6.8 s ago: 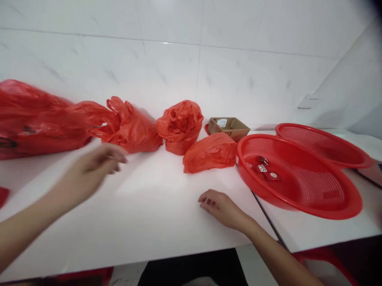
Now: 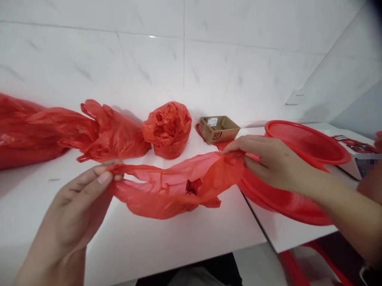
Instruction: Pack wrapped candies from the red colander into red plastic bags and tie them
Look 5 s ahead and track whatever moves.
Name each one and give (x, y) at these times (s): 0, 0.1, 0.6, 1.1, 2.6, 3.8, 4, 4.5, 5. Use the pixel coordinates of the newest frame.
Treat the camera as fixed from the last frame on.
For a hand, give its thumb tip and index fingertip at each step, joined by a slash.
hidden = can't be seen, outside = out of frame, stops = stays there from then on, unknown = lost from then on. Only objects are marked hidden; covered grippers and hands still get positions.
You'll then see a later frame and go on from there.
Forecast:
red plastic bag: (173, 189) (171, 192) (163, 209) (152, 204) (174, 190) (180, 168) (181, 168) (181, 168) (180, 172)
left hand: (111, 173)/(117, 176) (96, 161)/(107, 164) (139, 172)/(143, 135) (166, 149)/(155, 172) (154, 173)/(159, 176) (168, 159)/(167, 160) (168, 160)/(166, 160) (162, 164)/(163, 166) (151, 172)/(153, 181)
right hand: (241, 155)/(227, 156) (241, 149)/(232, 153) (219, 136)/(209, 140) (169, 158)/(164, 150) (202, 162)/(203, 165) (197, 156)/(197, 156) (197, 156)/(197, 157) (205, 155)/(204, 155) (206, 153)/(204, 154)

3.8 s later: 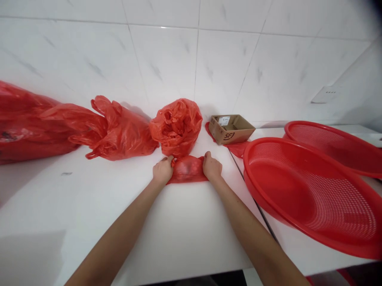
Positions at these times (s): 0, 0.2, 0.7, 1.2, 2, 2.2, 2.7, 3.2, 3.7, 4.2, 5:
red plastic bag: (188, 169) (188, 170) (189, 170) (186, 174) (188, 182) (183, 171) outside (15, 214) (58, 188) stops
left hand: (175, 159)/(174, 160) (175, 160)/(174, 160) (169, 164)/(170, 167) (157, 174)/(159, 182) (186, 175)/(186, 172) (184, 165)/(182, 165) outside (23, 193)/(30, 190) (111, 146)/(115, 145) (181, 146)/(181, 136) (181, 144)/(183, 138)
right hand: (206, 157)/(206, 158) (206, 157)/(206, 158) (215, 157)/(213, 156) (216, 155)/(213, 156) (200, 165)/(201, 156) (204, 160)/(204, 155) (202, 164)/(202, 159) (201, 167)/(201, 163) (201, 165)/(199, 164) (179, 129)/(180, 123) (243, 121)/(236, 120)

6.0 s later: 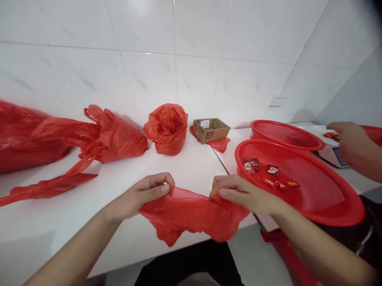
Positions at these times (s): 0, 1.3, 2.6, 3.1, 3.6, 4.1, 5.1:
red plastic bag: (192, 214) (196, 188) (211, 193) (200, 187) (191, 180) (187, 176) (185, 179)
maroon candy packet with white print: (251, 164) (251, 164) (231, 156) (231, 154) (229, 156) (209, 132) (190, 184)
left hand: (174, 188)/(170, 198) (176, 196)/(169, 194) (188, 175)/(189, 177) (175, 170)/(179, 171) (163, 173)/(168, 169) (161, 177)/(168, 167) unknown
right hand: (217, 190)/(214, 203) (237, 177)/(235, 167) (229, 160)/(228, 158) (234, 156)/(240, 158) (230, 162)/(228, 157) (212, 142)/(209, 137) unknown

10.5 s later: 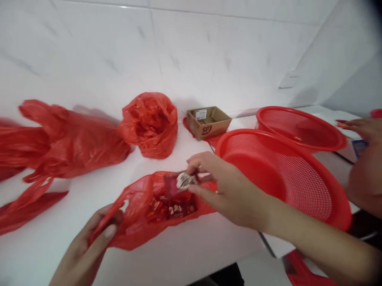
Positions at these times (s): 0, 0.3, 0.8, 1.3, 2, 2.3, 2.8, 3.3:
red plastic bag: hidden (156, 218) (134, 189) (127, 186) (113, 205) (105, 204) (134, 209) (129, 206)
maroon candy packet with white print: (182, 182) (168, 215) hidden hidden hidden hidden hidden hidden
right hand: (199, 179)/(193, 172) (205, 199)/(199, 187) (216, 124)/(218, 119) (193, 106)/(202, 109) (131, 154)/(137, 147) (111, 166)/(105, 171) (146, 166)/(143, 171) (178, 150)/(184, 149)

